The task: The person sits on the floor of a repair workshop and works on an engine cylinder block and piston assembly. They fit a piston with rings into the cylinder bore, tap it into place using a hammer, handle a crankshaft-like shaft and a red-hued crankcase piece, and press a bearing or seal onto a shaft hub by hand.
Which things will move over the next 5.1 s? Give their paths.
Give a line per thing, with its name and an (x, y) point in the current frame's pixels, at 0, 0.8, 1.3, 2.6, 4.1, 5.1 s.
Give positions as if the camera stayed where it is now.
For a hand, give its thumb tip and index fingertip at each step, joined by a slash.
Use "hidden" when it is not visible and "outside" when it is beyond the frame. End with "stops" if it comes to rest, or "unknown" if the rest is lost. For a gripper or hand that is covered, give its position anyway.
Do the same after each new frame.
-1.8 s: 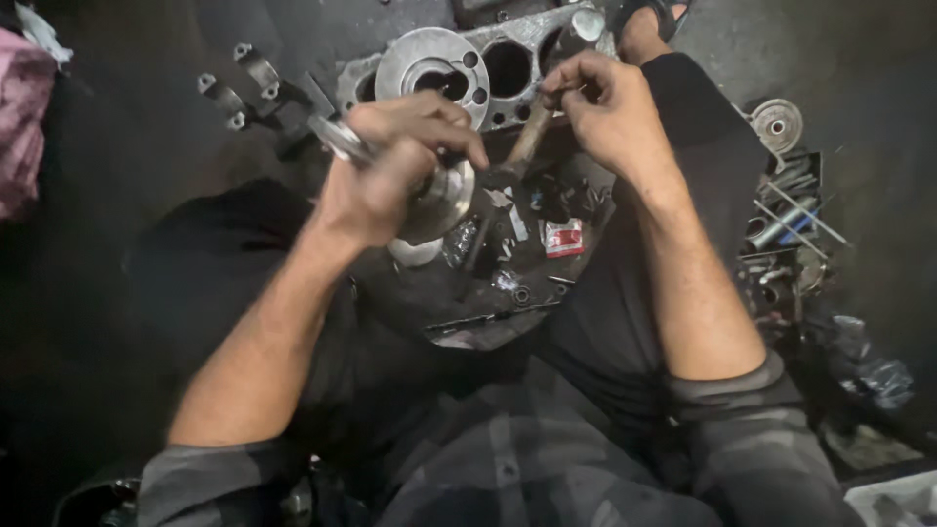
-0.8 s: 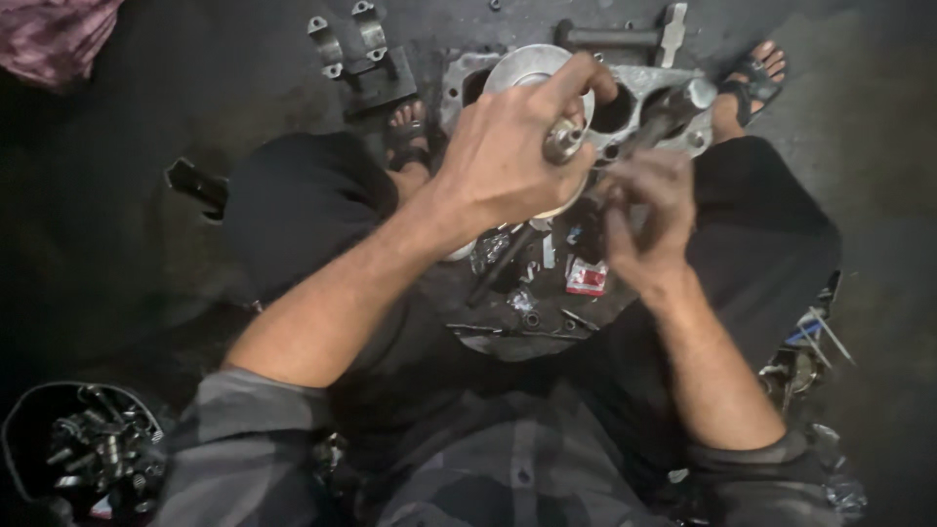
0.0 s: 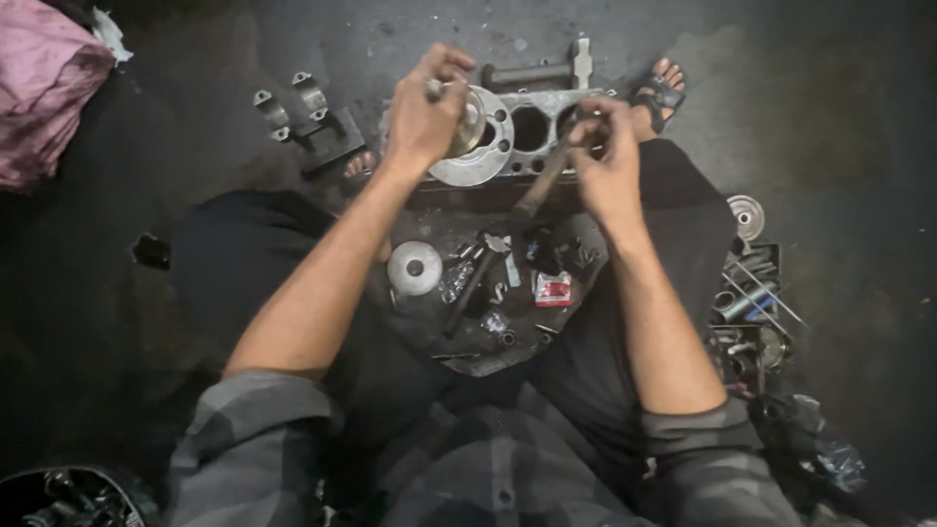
steel crankshaft half with disc and bearing: (460, 120) (464, 141) (459, 148) (465, 147) (493, 206) (509, 210)
left hand: (458, 87)/(464, 67) (473, 124)/(437, 91) (474, 133)/(426, 86) (485, 99)/(403, 56) (495, 174)/(513, 148) (512, 172)/(541, 175)
right hand: (572, 152)/(580, 111) (561, 158)/(563, 132) (551, 170)/(549, 158) (550, 177)/(544, 168) (482, 223)/(486, 218) (498, 212)/(496, 190)

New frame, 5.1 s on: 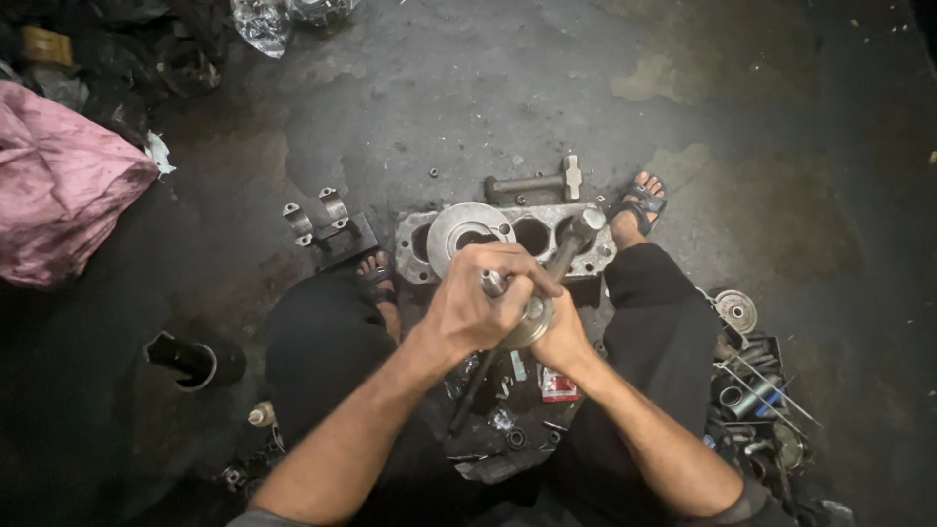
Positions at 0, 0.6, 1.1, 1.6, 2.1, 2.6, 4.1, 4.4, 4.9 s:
steel crankshaft half with disc and bearing: (518, 315) (326, 220) (336, 220) (344, 219) (500, 263) (541, 315) (526, 323) stops
splined steel shaft: hidden hidden hidden hidden (823, 351) (638, 281) (609, 315) (628, 311) (609, 318)
left hand: (523, 284)/(549, 286) (391, 246)/(404, 219) (435, 301)/(440, 283) (345, 197)/(338, 171) (523, 231)/(504, 210) (558, 304)/(541, 242) (558, 330)/(537, 248) (556, 336)/(534, 250) (562, 331)/(533, 254)
right hand: (506, 313)/(503, 292) (589, 344)/(603, 315) (665, 478)/(670, 452) (687, 476)/(686, 475) (827, 370)/(838, 369) (660, 284)/(674, 243) (582, 296)/(618, 266) (604, 297)/(661, 286) (589, 307)/(633, 286)

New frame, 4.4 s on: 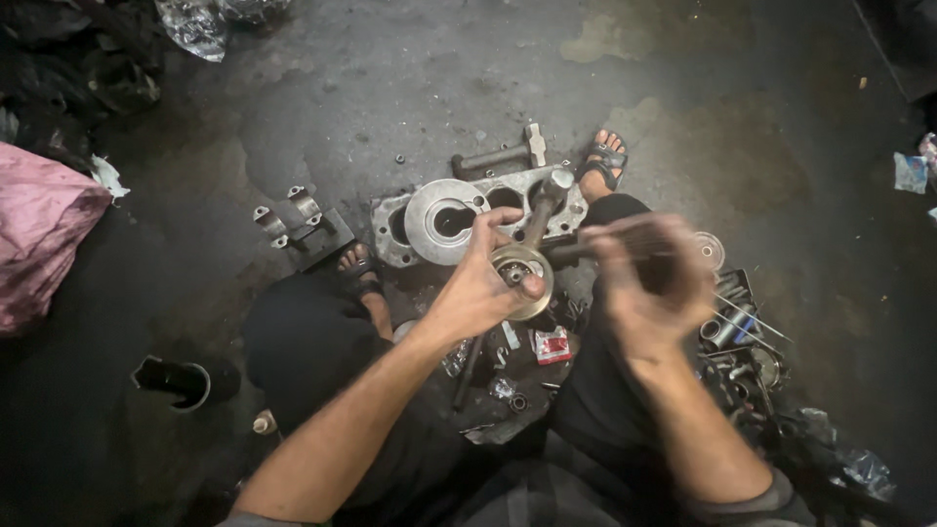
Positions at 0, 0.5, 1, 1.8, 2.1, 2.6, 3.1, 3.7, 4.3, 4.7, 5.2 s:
steel crankshaft half with disc and bearing: (520, 281) (516, 280) (524, 287) (475, 245) hidden hidden hidden hidden (471, 309) (471, 299) (491, 304)
splined steel shaft: (608, 252) (591, 262) (621, 256) (589, 197) (596, 210) (626, 223) (619, 222) (612, 219) (556, 225) (545, 305) (616, 302)
left hand: (545, 288)/(512, 214) (549, 284)/(511, 218) (549, 291)/(517, 224) (495, 234)/(487, 232) (486, 339)/(474, 333) (464, 322)/(455, 332) (479, 296)/(471, 303) (487, 305)/(478, 306) (487, 287)/(482, 284) (501, 270)/(486, 265) (512, 268)/(500, 271)
right hand: (583, 245)/(634, 222) (571, 256)/(608, 228) (603, 254)/(636, 242) (582, 188)/(623, 156) (592, 198)/(628, 171) (617, 211)/(654, 184) (609, 211)/(643, 183) (601, 210)/(640, 175) (561, 226)/(575, 182) (552, 313)/(578, 280) (600, 326)/(611, 301)

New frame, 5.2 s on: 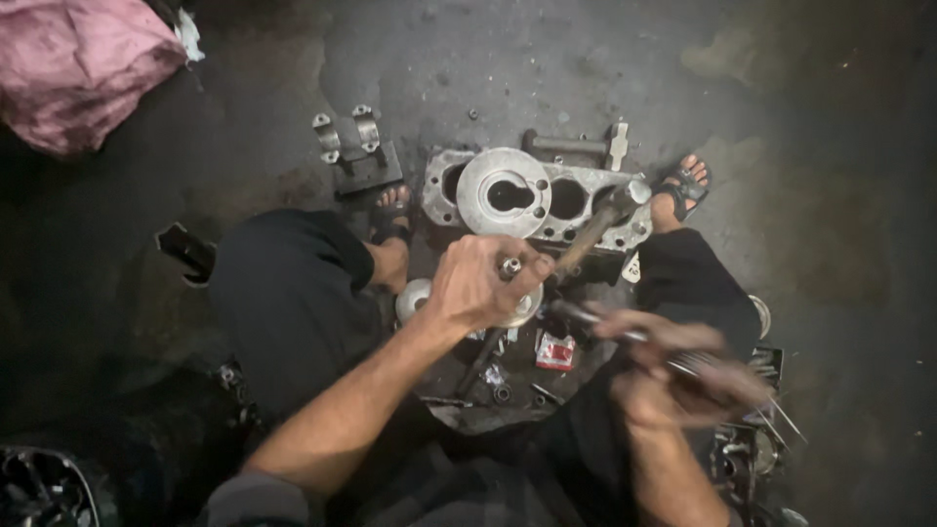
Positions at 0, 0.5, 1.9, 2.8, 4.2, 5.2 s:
steel crankshaft half with disc and bearing: (515, 296) (527, 280) (524, 293) (544, 286) (488, 145) (541, 219)
splined steel shaft: (651, 346) (598, 328) (592, 320) (611, 323) hidden hidden
left hand: (552, 268)/(536, 266) (570, 268)/(540, 265) (558, 251)/(541, 258) (587, 281)/(553, 268) (462, 102)/(501, 89) (550, 167)/(581, 174)
right hand: (625, 363)/(647, 342) (616, 323)/(661, 337) (597, 315)/(626, 319) (597, 312)/(626, 303) (805, 314)/(827, 309) (525, 251)/(592, 190)

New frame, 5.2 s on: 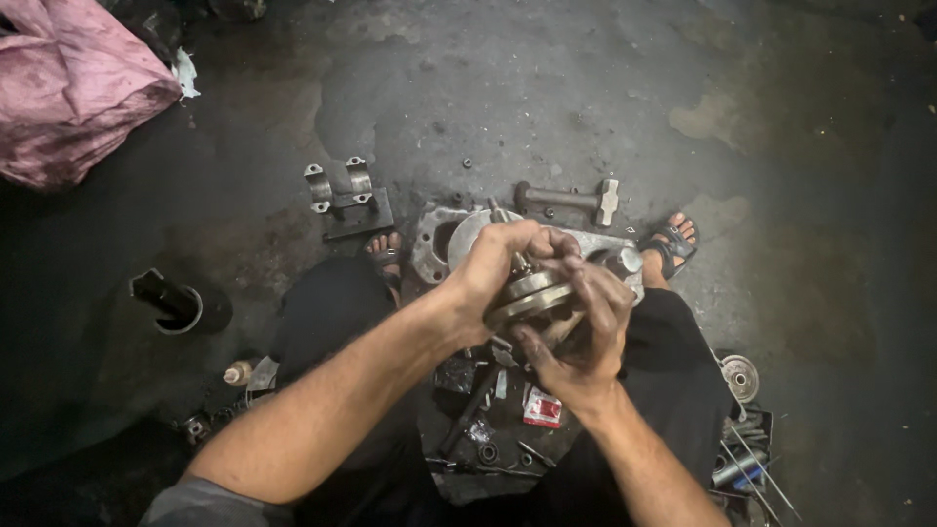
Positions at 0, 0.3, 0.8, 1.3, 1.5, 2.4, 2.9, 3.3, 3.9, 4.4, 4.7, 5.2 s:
steel crankshaft half with disc and bearing: (529, 294) (533, 282) (527, 301) (535, 331) (543, 330) (567, 336) (576, 295) (526, 215) (562, 242) (547, 258) (548, 259) (537, 250)
wooden-handled round-head hammer: (615, 265) (615, 265) (615, 265) (615, 265) (615, 265) (615, 265) (615, 265) (615, 265) (577, 292) (570, 293) (569, 292) (592, 311)
left hand: (540, 242)/(570, 249) (538, 209)/(551, 228) (545, 214)/(572, 254) (579, 233)/(579, 288) (582, 240)/(535, 315) (572, 232)/(556, 324) (554, 251)/(590, 267) (505, 176)/(516, 163) (561, 238)/(575, 225) (540, 255)/(542, 241) (546, 256)/(541, 237) (527, 245)/(527, 220)
right hand: (512, 324)/(581, 273) (496, 328)/(583, 248) (516, 336)/(577, 295) (551, 328)/(577, 317) (551, 334)/(579, 318) (579, 357)/(602, 326) (598, 300)/(617, 292) (507, 265)/(536, 243) (483, 320)/(491, 290) (516, 362)/(511, 360) (517, 364)/(518, 361) (537, 433)/(540, 402)

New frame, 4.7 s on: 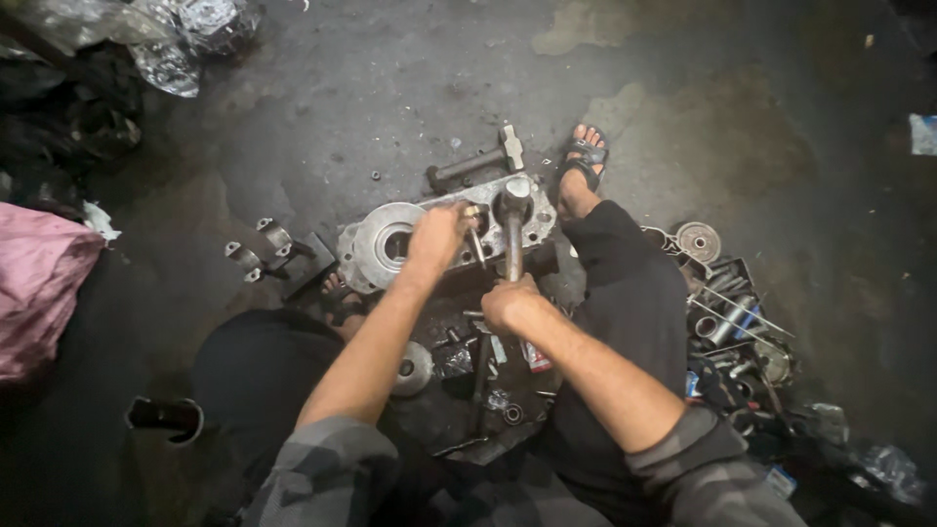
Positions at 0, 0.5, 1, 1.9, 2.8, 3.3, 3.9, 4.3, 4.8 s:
red chisel: hidden hidden hidden hidden (417, 123) (473, 186) (463, 230) (452, 229) (448, 198)
left hand: (475, 218)/(465, 204) (453, 217)/(443, 195) (308, 191)/(311, 179) (401, 249)/(396, 213) (419, 151)/(470, 161) (467, 206)/(480, 193) (469, 236)/(477, 220) (475, 210)/(485, 193) (477, 206)/(486, 203)
right hand: (501, 322)/(503, 319) (504, 366)/(494, 340) (662, 414)/(655, 386) (679, 397)/(680, 377) (575, 220)/(581, 206) (558, 222)/(555, 214) (557, 240)/(551, 234) (519, 243)/(531, 237) (477, 254)/(496, 242)

